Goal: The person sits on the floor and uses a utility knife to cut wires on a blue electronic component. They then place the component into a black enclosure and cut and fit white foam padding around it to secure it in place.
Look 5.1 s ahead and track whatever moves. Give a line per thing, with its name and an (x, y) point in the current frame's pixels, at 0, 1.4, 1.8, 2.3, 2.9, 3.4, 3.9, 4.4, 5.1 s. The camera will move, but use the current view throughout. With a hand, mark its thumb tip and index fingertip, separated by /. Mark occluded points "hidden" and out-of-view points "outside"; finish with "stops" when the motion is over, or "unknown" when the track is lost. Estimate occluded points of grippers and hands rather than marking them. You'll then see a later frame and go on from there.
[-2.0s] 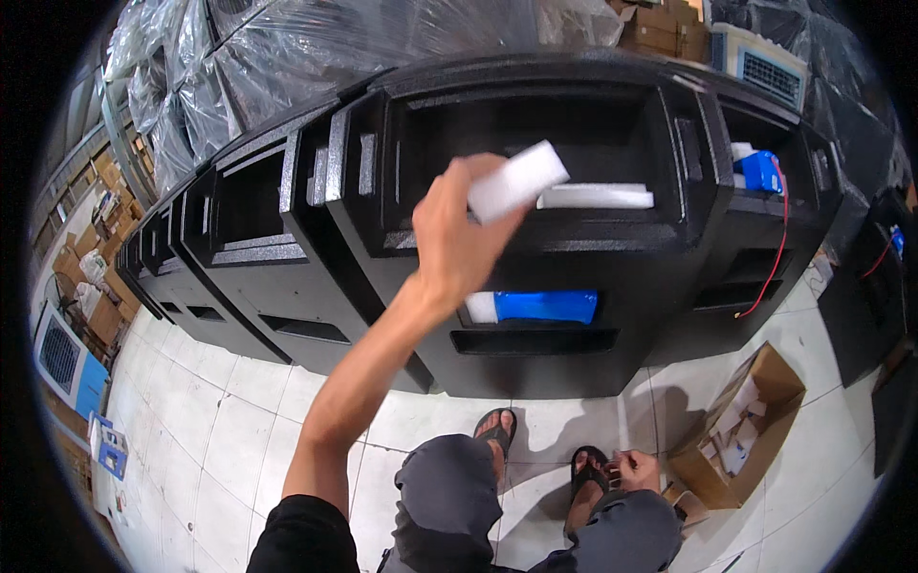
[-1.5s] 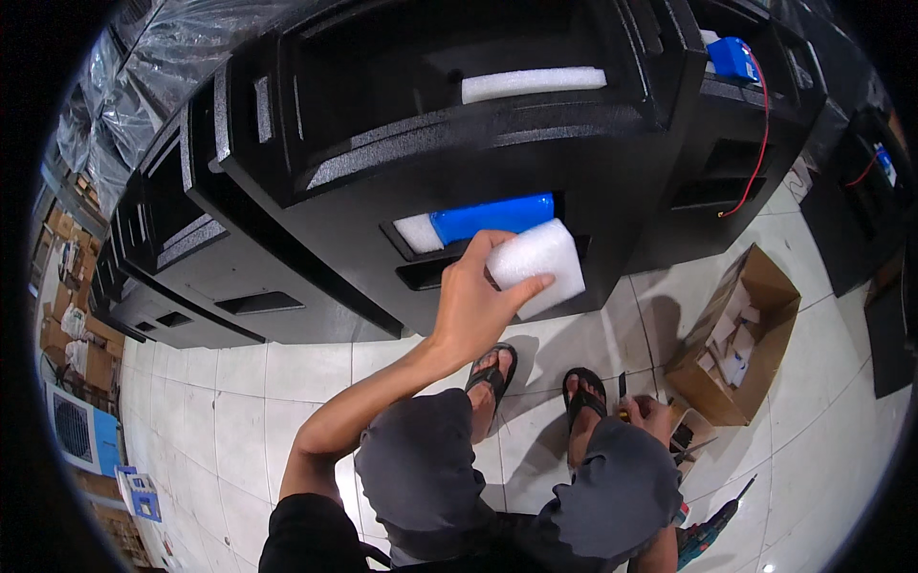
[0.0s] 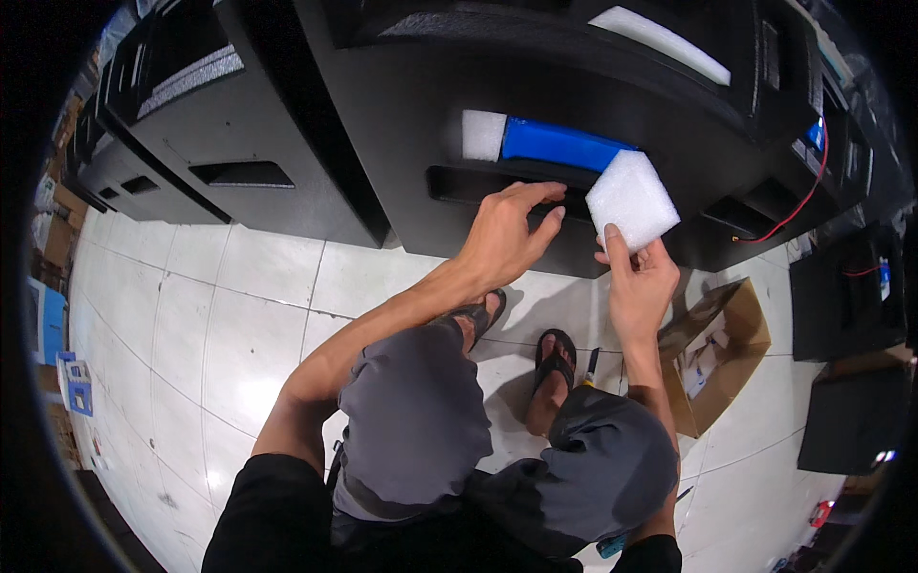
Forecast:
white foam block: (631, 202) (621, 214) (627, 194) (626, 195) (608, 277) (571, 298) (564, 326) stops
yellow utility knife: (590, 377) (590, 377) (590, 377) (590, 377) (590, 377) (580, 385) (574, 375) (569, 364) (568, 363)
left hand: (558, 214)/(560, 187) (606, 262)/(589, 196) (617, 247)/(617, 237) (608, 256)/(607, 238) (589, 295)/(611, 251) (566, 310)/(569, 285) (558, 335)/(563, 318) stops
right hand: (611, 231)/(615, 224) (619, 219)/(634, 220) (619, 203)/(641, 212) (622, 198)/(643, 207) (614, 303)/(630, 270) (558, 405)/(577, 400) (563, 382)/(577, 379) (557, 374)/(570, 370) (558, 374)/(567, 374)

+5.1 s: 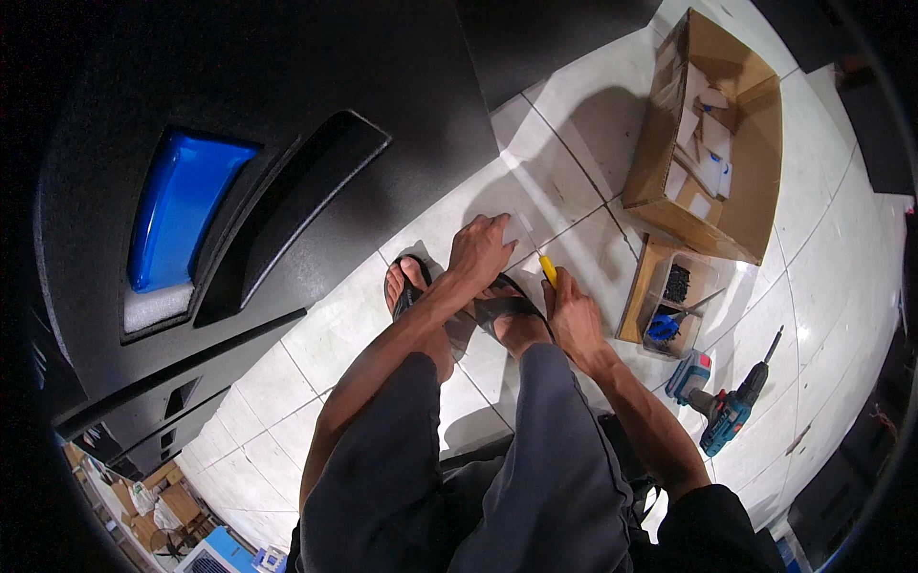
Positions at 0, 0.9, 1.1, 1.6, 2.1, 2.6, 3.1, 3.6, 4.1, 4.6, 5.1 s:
white foam block: (514, 229) (512, 228) (513, 229) (513, 229) (517, 227) (509, 231) (527, 251) (509, 246) (515, 241) stops
yellow utility knife: (548, 268) (541, 256) (545, 260) (542, 256) (544, 260) (533, 252) (569, 261) (576, 272) (564, 261) (588, 247) (571, 243)
left hand: (513, 243)/(505, 220) (510, 242)/(503, 223) (512, 242)/(506, 219) (510, 242)/(504, 219) (532, 237)/(515, 209) (511, 235)/(504, 211) (540, 254)/(522, 222) (526, 259)/(510, 220) (514, 259)/(506, 223) (518, 257)/(509, 224) (529, 267)/(519, 214)
right hand: (546, 288)/(557, 277) (542, 276)/(553, 274) (544, 280)/(555, 277) (543, 278)/(553, 273) (546, 282)/(555, 277) (533, 272)/(545, 266) (567, 277)/(585, 265) (646, 238)/(647, 226) (574, 288)/(586, 262) (576, 263)/(580, 261) (548, 254)/(549, 254)

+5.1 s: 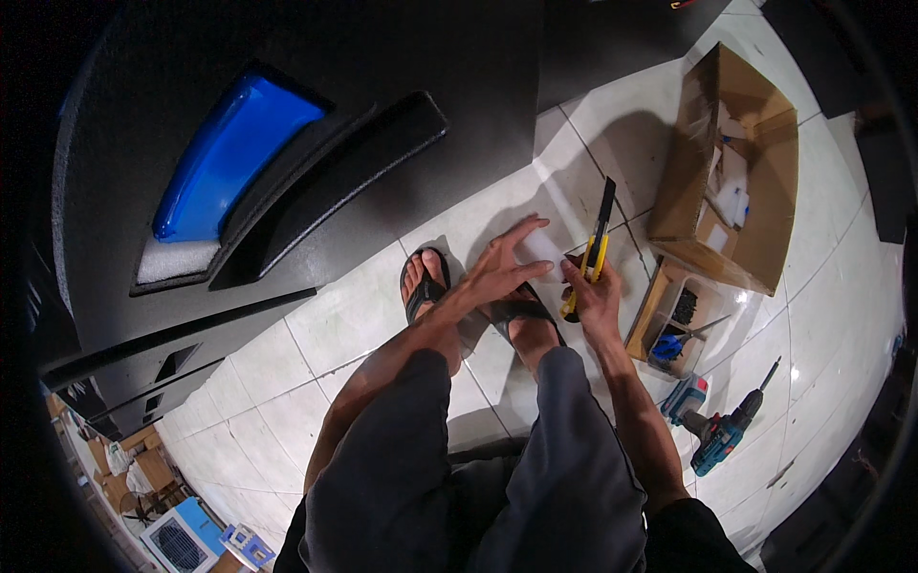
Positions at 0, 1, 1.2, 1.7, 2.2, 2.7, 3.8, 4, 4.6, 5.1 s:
white foam block: (542, 252) (550, 247) (548, 246) (539, 239) (538, 237) (534, 238) stops
yellow utility knife: (594, 255) (595, 255) (590, 256) (586, 275) (568, 273) (562, 272) stops
left hand: (549, 274)/(545, 221) (547, 277)/(559, 229) (552, 267)/(548, 229) (542, 267)/(522, 207) stops
right hand: (569, 263)/(569, 264) (569, 265)/(571, 255) (567, 263)/(569, 252) (580, 295)/(590, 282) (561, 295)/(574, 286) (556, 290)/(571, 289) (546, 293)/(560, 295) stops

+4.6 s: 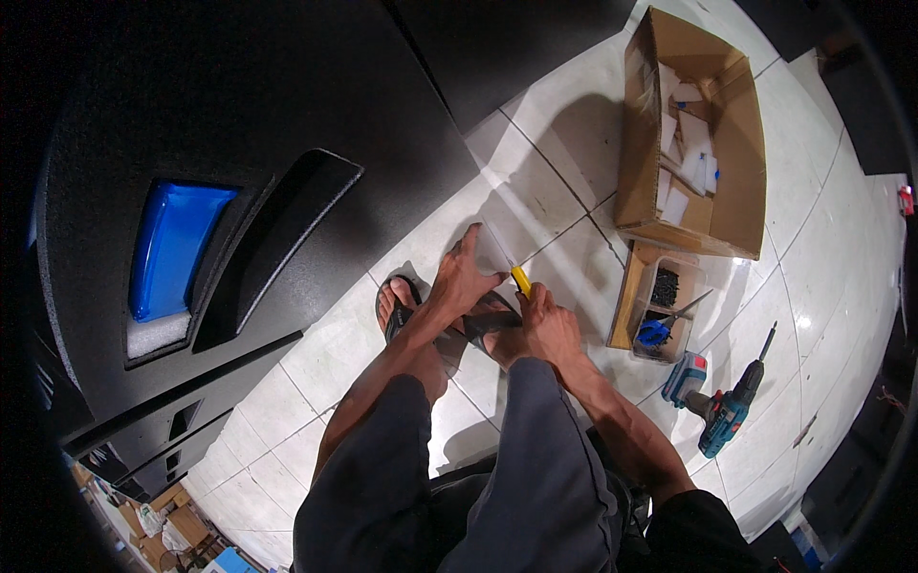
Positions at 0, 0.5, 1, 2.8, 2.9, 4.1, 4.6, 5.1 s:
yellow utility knife: (521, 279) (521, 279) (519, 277) (528, 291) (526, 290) (532, 294) (549, 308) (548, 295)
left hand: (503, 277)/(473, 223) (504, 276)/(476, 222) (503, 276)/(475, 222) (499, 274)/(473, 223) (499, 273)/(473, 222) (507, 274)/(482, 221) (497, 252)/(469, 213) (489, 255)/(483, 222)
right hand: (518, 301)/(534, 298) (518, 299)/(534, 297) (518, 299)/(534, 297) (529, 316)/(541, 312) (529, 316)/(541, 312) (536, 321)/(547, 313) (548, 329)/(564, 315) (549, 317)/(563, 307)

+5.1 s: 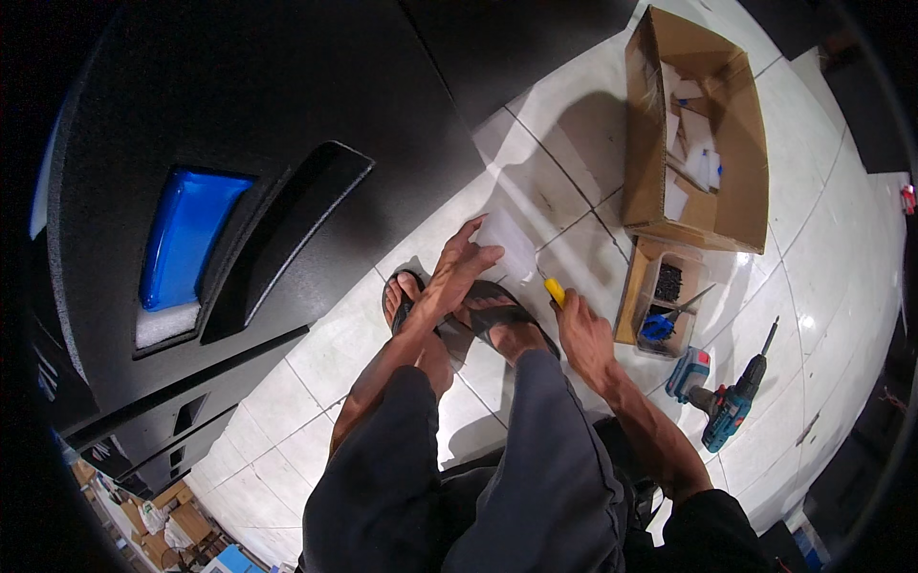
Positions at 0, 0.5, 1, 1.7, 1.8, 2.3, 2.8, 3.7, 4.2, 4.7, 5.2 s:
white foam block: (505, 245) (491, 238) (480, 244) (502, 263) (496, 262) (493, 245) (452, 247) (332, 226) (280, 169) (286, 148) (307, 163)
yellow utility knife: (554, 289) (543, 280) (542, 277) (586, 240) (661, 225) (621, 252) (579, 264) (579, 280) stops
thin white foam slice: hidden hidden hidden (552, 243) (620, 196) hidden hidden hidden hidden hidden hidden
left hand: (496, 249)/(489, 217) (496, 238)/(500, 227) (469, 233)/(491, 230) (502, 253)/(513, 229) (476, 238)/(513, 227) (467, 223)/(496, 204) (406, 211)/(482, 200) (413, 284)/(264, 199) (288, 216)/(213, 184) (277, 213)/(219, 176) (270, 189)/(214, 141)
right hand: (555, 312)/(568, 301) (547, 304)/(561, 281) (552, 295)/(565, 277) (558, 259)/(576, 256) (627, 226)/(642, 233) (617, 257)/(631, 247) (584, 279)/(606, 267) (373, 279)/(381, 229) (321, 220)/(357, 210) (315, 203)/(342, 169) (306, 213)/(352, 144)

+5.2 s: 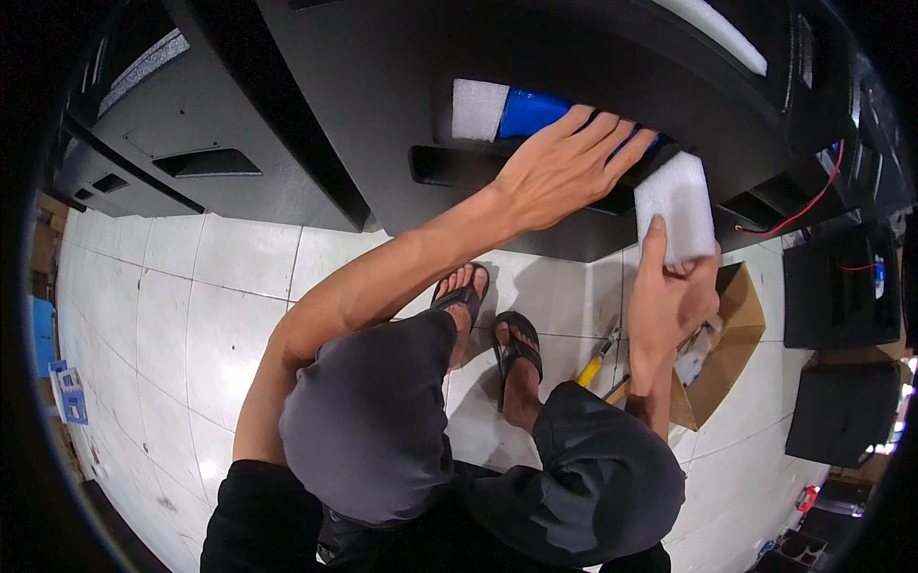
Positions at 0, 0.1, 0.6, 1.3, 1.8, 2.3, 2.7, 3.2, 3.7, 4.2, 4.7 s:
white foam block: (676, 209) (682, 225) (686, 230) (680, 204) (662, 179) (655, 172) (638, 160) (623, 155) (647, 168) (651, 165) (642, 149)
blue battery pack: (577, 125) (575, 126) (578, 134) (580, 151) (581, 159) (579, 155) (568, 148) (554, 143) (567, 148) (572, 145) (575, 144)
left hand: (600, 166)/(645, 130) (601, 167)/(647, 132) (604, 174)/(644, 142) (588, 234)/(624, 206) (583, 236)/(616, 218) (578, 234)/(616, 213) (574, 230)/(615, 206) (551, 210)/(608, 187) (571, 219)/(602, 191) (586, 215)/(619, 190) (645, 119)/(644, 12)
right hand: (659, 222)/(682, 222) (665, 235)/(686, 235) (666, 246)/(692, 243) (671, 222)/(681, 213) (651, 203)/(667, 198) (646, 203)/(657, 192) (636, 189)/(642, 181) (614, 202)/(630, 184) (577, 214)/(693, 184) (582, 214)/(653, 183) (583, 197)/(649, 168)

